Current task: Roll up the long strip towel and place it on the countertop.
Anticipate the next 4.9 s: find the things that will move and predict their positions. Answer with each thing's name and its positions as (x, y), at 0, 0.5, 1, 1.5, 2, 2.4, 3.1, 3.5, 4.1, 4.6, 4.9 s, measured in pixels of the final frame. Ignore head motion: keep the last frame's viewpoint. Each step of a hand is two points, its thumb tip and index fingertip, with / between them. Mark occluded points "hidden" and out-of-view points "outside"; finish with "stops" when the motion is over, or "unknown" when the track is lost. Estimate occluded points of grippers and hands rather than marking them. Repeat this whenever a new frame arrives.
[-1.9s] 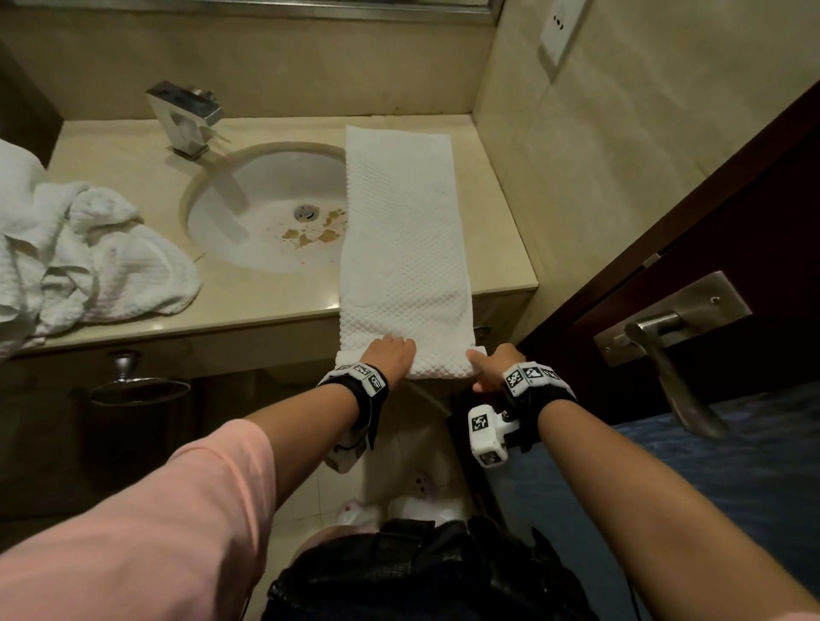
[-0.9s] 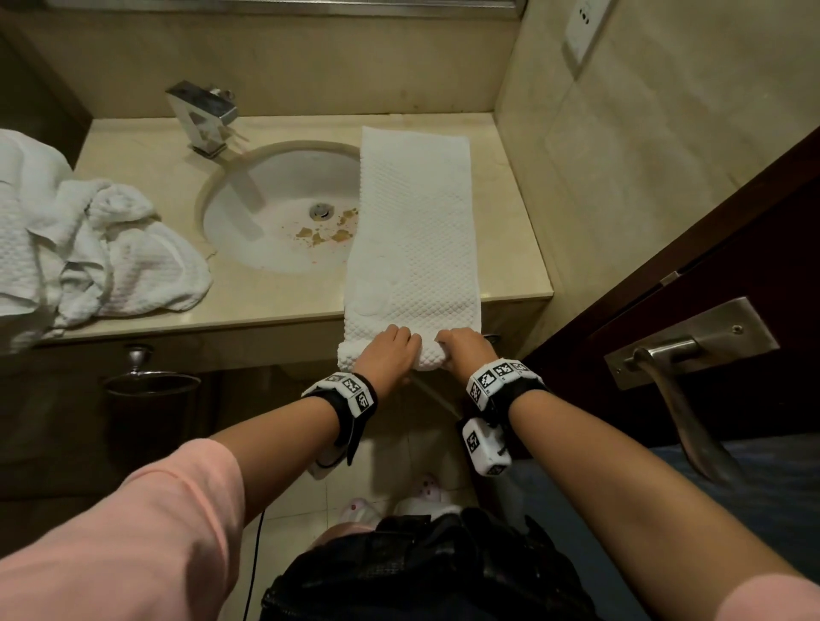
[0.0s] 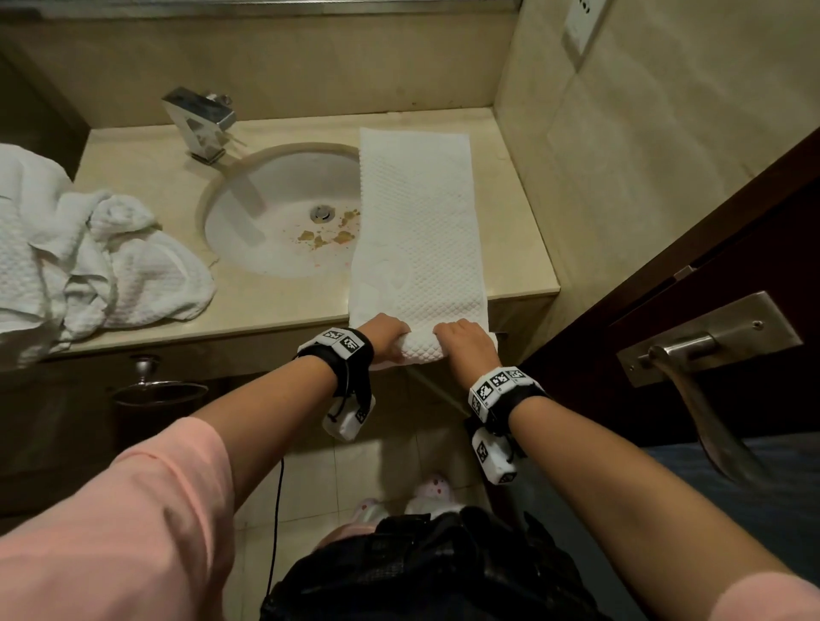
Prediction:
left hand: (406, 356)/(401, 343) (403, 342)/(407, 353) (418, 350)/(410, 323) (402, 329)/(407, 316) (407, 330)/(408, 313) (416, 340)/(408, 312) (415, 353)/(408, 304) (416, 334)/(406, 303) (413, 332)/(412, 291) (401, 322)/(405, 301) (402, 314)/(404, 306)
right hand: (441, 344)/(439, 337) (445, 347)/(440, 323) (453, 350)/(444, 328) (452, 327)/(445, 314) (459, 332)/(449, 303) (458, 330)/(445, 310) (440, 341)/(438, 320) (447, 336)/(436, 305) (443, 315)/(433, 303) (444, 314)/(430, 305) (448, 321)/(437, 307)

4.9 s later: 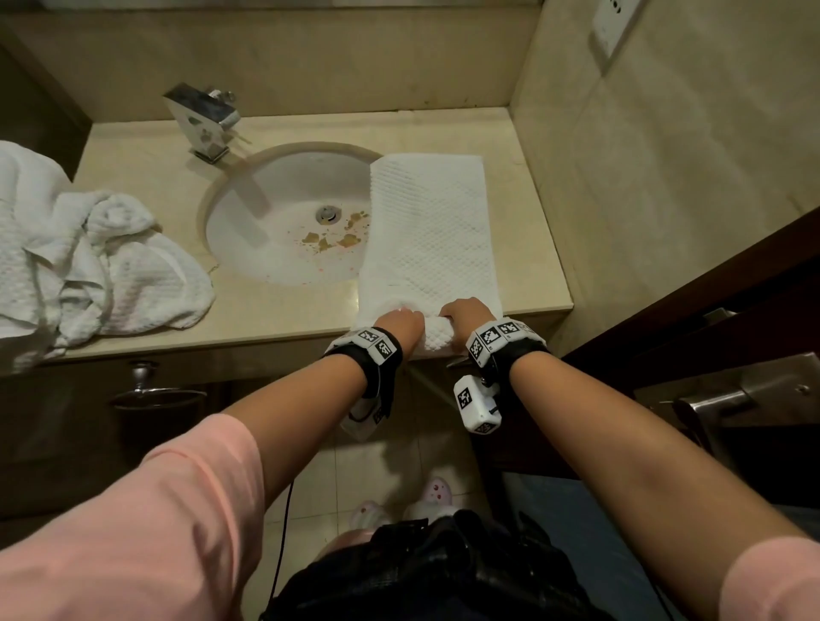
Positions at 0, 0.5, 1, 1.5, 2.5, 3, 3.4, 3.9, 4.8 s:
white textured strip towel: (429, 259) (432, 262) (432, 263) (433, 262) (442, 271) (440, 270) (439, 270) (446, 269) (455, 290)
left hand: (405, 329)/(408, 320) (415, 351)/(420, 333) (418, 336)/(422, 320) (428, 350)/(418, 320) (434, 343)/(423, 320) (431, 346)/(426, 309) (429, 339)/(435, 299) (435, 333)/(432, 293) (451, 353)/(444, 322)
right hand: (453, 339)/(442, 323) (458, 343)/(451, 322) (463, 350)/(456, 320) (460, 349)/(452, 328) (465, 348)/(452, 323) (457, 315)/(452, 308) (461, 316)/(456, 309) (464, 301)/(454, 290) (482, 343)/(478, 308)

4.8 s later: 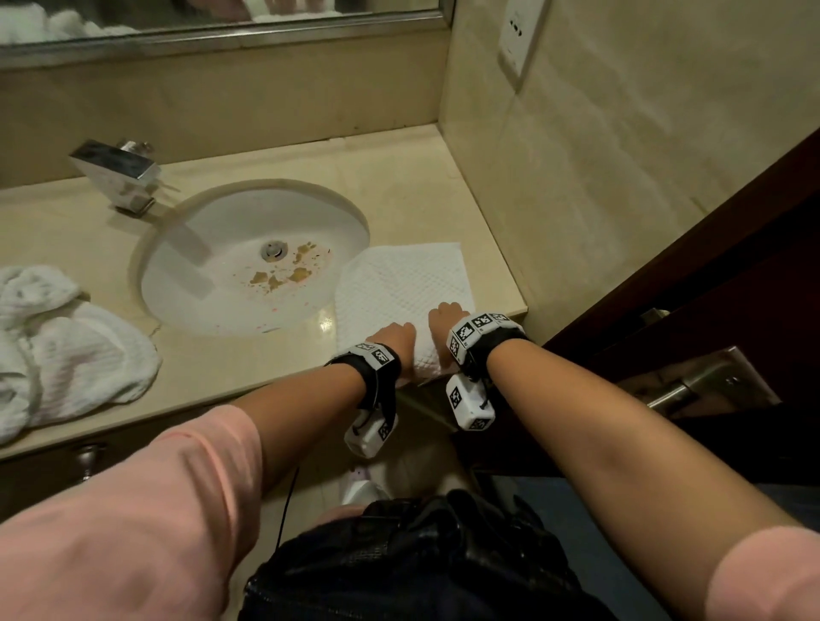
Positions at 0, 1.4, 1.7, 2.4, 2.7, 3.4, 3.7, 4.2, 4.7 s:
white textured strip towel: (413, 314) (408, 329) (406, 329) (405, 322) (404, 318) (398, 310) (403, 306) (401, 301) (402, 294)
left hand: (419, 377)/(407, 347) (410, 389)/(397, 327) (394, 369)/(395, 339) (408, 359)/(389, 310) (400, 364)/(382, 323) (380, 335)/(383, 293) (380, 327)/(381, 292) (378, 325)/(386, 286) (385, 320)/(385, 278)
right hand: (447, 363)/(437, 327) (429, 352)/(424, 326) (432, 336)/(430, 323) (426, 349)/(422, 324) (424, 339)/(419, 319) (429, 320)/(425, 299) (418, 336)/(413, 304) (413, 336)/(414, 293) (415, 294)/(406, 279)

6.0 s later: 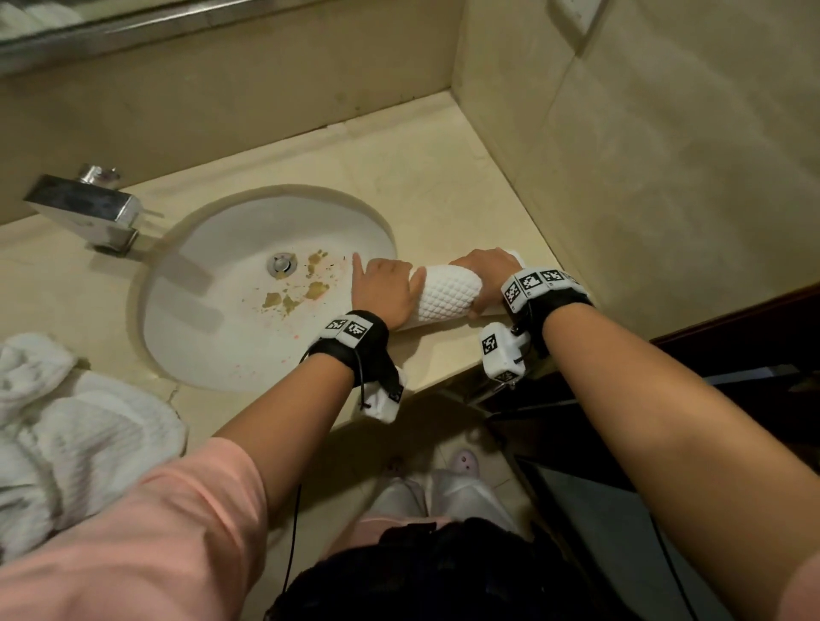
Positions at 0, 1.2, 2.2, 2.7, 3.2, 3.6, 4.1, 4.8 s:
white textured strip towel: (438, 293) (439, 293) (442, 292) (439, 293) (388, 282) (163, 282) outside outside
left hand: (423, 267)/(410, 273) (415, 275)/(381, 296) (412, 268)/(375, 296) (410, 268)/(372, 293) (351, 258)/(304, 270) (73, 258)/(55, 281) outside outside
right hand: (472, 318)/(460, 290) (467, 256)/(492, 299) (467, 262)/(502, 301) (466, 263)/(490, 297) (422, 258)/(441, 284) (185, 248)/(219, 271) outside outside/(17, 250)

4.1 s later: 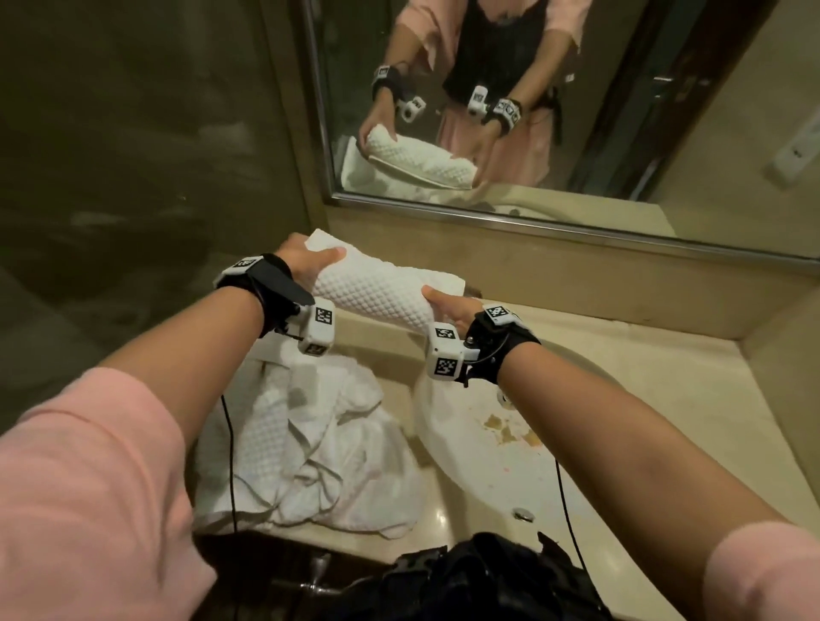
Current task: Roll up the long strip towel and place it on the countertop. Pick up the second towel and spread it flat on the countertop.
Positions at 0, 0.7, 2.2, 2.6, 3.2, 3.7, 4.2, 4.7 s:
white textured strip towel: (381, 287) (361, 288) (363, 298) stops
white textured towel: (288, 429) (288, 429) (288, 429) (267, 426) (278, 410) (297, 413) (307, 425) (274, 422)
left hand: (350, 248)/(325, 255) (335, 262)/(309, 251) (327, 284)/(329, 281) (279, 294)/(286, 293) (263, 351)/(268, 302) (285, 305)/(288, 312) (286, 359)/(291, 342) (230, 328)/(238, 300)
right hand: (427, 297)/(424, 308) (386, 293)/(387, 305) (348, 308)/(345, 307) (252, 352)/(268, 339) (289, 342)/(283, 341) (299, 369)/(314, 314) (300, 359)/(314, 349) (299, 339)/(297, 348)

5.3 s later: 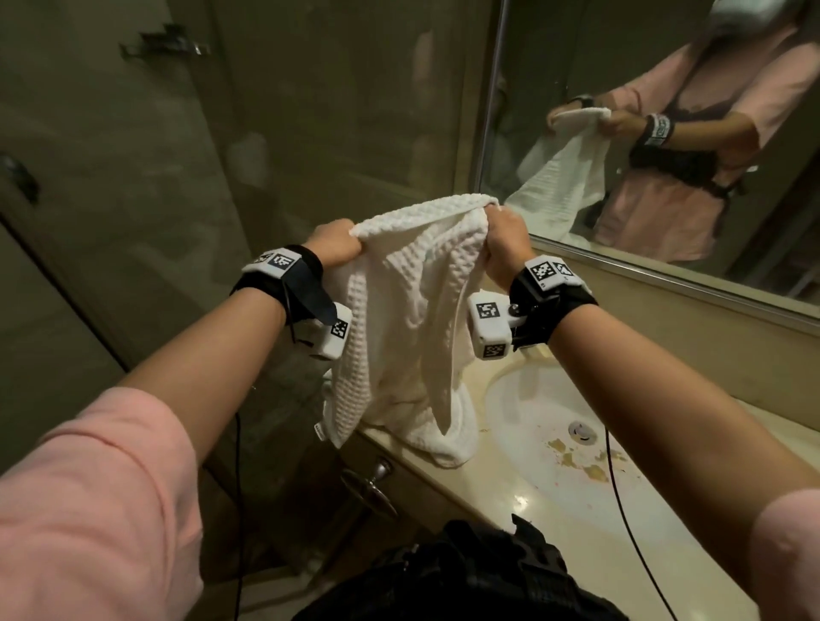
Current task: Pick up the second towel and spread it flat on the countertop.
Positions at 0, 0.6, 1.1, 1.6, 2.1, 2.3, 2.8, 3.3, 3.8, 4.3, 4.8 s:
white textured towel: (407, 314) (517, 371) (677, 467) outside outside outside outside outside outside outside outside
left hand: (364, 249)/(357, 246) (473, 186)/(488, 181) (725, 233)/(766, 250) outside outside outside outside outside outside outside outside
right hand: (481, 215)/(467, 221) (583, 245)/(568, 256) (772, 345)/(731, 369) outside outside outside unknown

